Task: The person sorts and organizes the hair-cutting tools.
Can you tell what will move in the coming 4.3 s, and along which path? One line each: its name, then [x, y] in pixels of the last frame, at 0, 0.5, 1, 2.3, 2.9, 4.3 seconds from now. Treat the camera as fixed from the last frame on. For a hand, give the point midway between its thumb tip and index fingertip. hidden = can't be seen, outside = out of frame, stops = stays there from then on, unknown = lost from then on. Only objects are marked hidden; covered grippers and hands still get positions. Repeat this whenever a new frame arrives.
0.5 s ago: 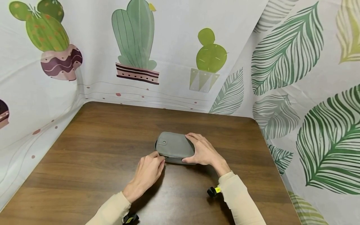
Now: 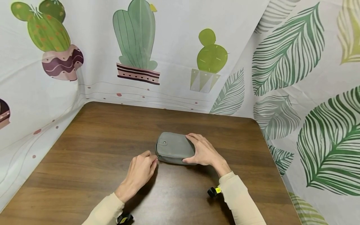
left hand: [152, 160] [149, 159] [146, 157] [159, 161] [159, 162] [152, 154]

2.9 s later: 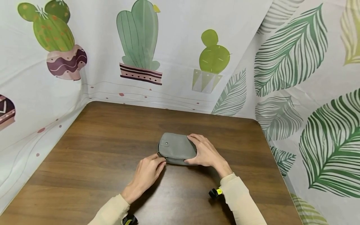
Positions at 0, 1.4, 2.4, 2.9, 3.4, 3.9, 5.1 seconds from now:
left hand: [161, 162] [154, 154] [157, 153] [157, 153] [158, 158] [163, 161] [154, 161]

